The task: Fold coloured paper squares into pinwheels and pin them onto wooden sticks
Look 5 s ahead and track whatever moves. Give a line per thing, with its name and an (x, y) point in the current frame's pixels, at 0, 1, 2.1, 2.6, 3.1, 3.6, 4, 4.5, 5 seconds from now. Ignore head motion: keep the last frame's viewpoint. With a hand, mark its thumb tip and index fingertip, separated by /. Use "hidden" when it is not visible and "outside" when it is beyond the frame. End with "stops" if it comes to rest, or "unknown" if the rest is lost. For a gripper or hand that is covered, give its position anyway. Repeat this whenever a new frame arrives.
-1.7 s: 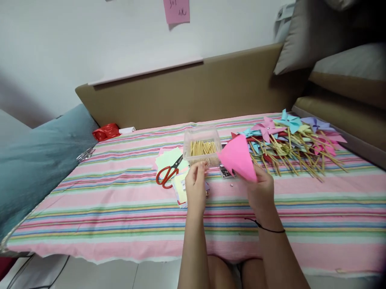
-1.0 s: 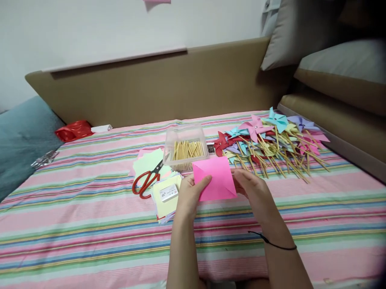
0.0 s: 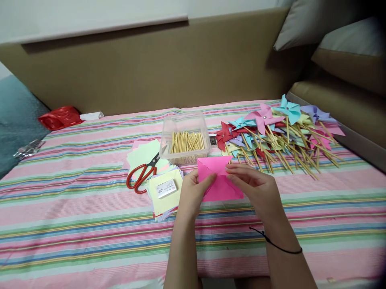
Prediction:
bright pink pinwheel paper: (219, 177) (220, 175) (223, 177) (220, 177) (221, 182) (223, 185) (223, 186) (218, 183) (220, 184)
left hand: (219, 173)/(218, 172) (222, 174)/(217, 166) (225, 176)/(217, 168) (221, 174)/(214, 167) (214, 171)/(213, 167) (225, 176)/(215, 163) (229, 181)/(215, 168) (221, 173)/(209, 167) (220, 172)/(212, 163)
right hand: (229, 176)/(228, 171) (228, 175)/(230, 174) (227, 172)/(238, 157) (223, 175)/(235, 158) stops

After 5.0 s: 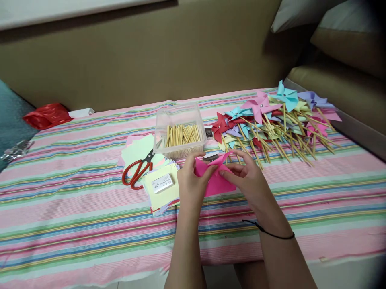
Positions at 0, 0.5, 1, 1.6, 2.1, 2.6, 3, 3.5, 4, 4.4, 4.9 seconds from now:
left hand: (215, 164)/(206, 156) (216, 163)/(207, 155) (217, 163)/(206, 154) (218, 163)/(204, 153) (217, 164)/(199, 156) (217, 165)/(197, 155) (217, 164)/(197, 154) (216, 166)/(194, 157) (216, 166)/(195, 155) stops

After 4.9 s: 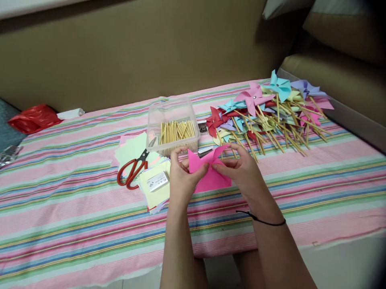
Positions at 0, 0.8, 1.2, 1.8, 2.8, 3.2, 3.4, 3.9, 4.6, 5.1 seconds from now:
bright pink pinwheel paper: (210, 169) (209, 173) (209, 173) (217, 165) (213, 167) (211, 169) (212, 169) (210, 169) (209, 165) (197, 154)
left hand: (210, 162)/(189, 151) (208, 162)/(187, 148) (210, 162)/(187, 146) (200, 173)/(201, 163) (212, 166)/(204, 165) (212, 165)/(191, 156) (211, 166)/(192, 156) (210, 166)/(189, 156) (207, 162)/(186, 155) (195, 153)/(181, 155)
right hand: (213, 163)/(222, 147) (211, 167)/(220, 148) (211, 166)/(220, 147) (221, 159)/(232, 146) (213, 162)/(225, 146) (212, 163)/(224, 146) (212, 164)/(223, 146) (213, 159)/(223, 145) (219, 155)/(222, 147) (214, 155)/(208, 156)

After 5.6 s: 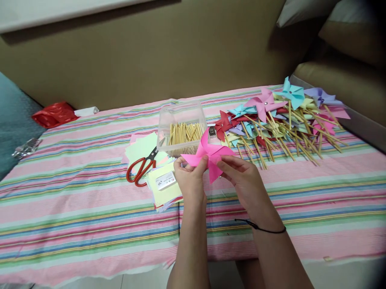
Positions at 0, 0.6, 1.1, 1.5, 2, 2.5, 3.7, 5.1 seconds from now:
bright pink pinwheel paper: (208, 156) (215, 155) (218, 155) (221, 154) (215, 168) (212, 171) (192, 158) (202, 161)
left hand: (209, 156)/(189, 156) (216, 156)/(198, 154) (218, 155)/(200, 155) (222, 155)/(200, 154) (214, 167)/(198, 154) (215, 169)/(196, 156) (192, 159)/(171, 155) (206, 163)/(185, 156)
right hand: (217, 163)/(219, 158) (218, 156)/(230, 152) (221, 155)/(240, 148) (223, 155)/(242, 147) (216, 165)/(228, 152) (214, 169)/(225, 154) unknown

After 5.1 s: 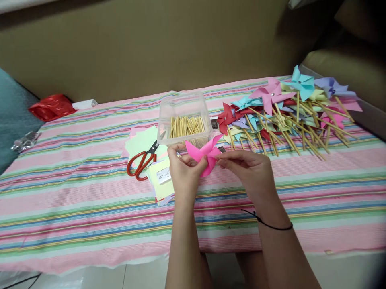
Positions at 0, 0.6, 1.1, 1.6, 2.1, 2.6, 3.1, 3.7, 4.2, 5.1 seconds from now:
bright pink pinwheel paper: (204, 154) (207, 155) (208, 155) (210, 157) (214, 158) (217, 159) (220, 162) (222, 162) (221, 160) (149, 149)
left hand: (208, 157)/(186, 149) (213, 158)/(191, 148) (215, 158)/(193, 148) (217, 158)/(194, 148) (218, 159)/(196, 149) (218, 161)/(196, 150) (219, 160)/(194, 143) (221, 161)/(196, 147) (219, 160)/(197, 145) (151, 153)/(141, 149)
right hand: (218, 160)/(219, 156) (218, 157)/(218, 158) (218, 158)/(219, 159) (219, 159)/(221, 160) (219, 160)/(222, 160) (219, 161)/(237, 149) (221, 160)/(240, 150) (223, 160)/(242, 149) (222, 159)/(238, 145) (207, 131)/(206, 130)

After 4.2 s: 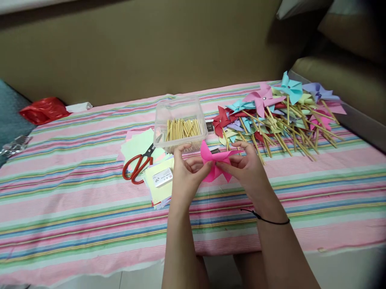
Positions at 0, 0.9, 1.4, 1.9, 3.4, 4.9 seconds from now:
bright pink pinwheel paper: (216, 162) (145, 153) (129, 163) (130, 164) (189, 171) (192, 180)
left hand: (214, 162)/(193, 148) (147, 157)/(137, 152) (130, 162)/(124, 158) (133, 164)/(126, 160) (180, 161)/(170, 149) (184, 166)/(168, 155)
right hand: (217, 162)/(233, 148) (202, 135)/(202, 134) (181, 133)/(182, 129) (180, 123)/(183, 123) (213, 174)/(205, 171) (214, 180)/(203, 171)

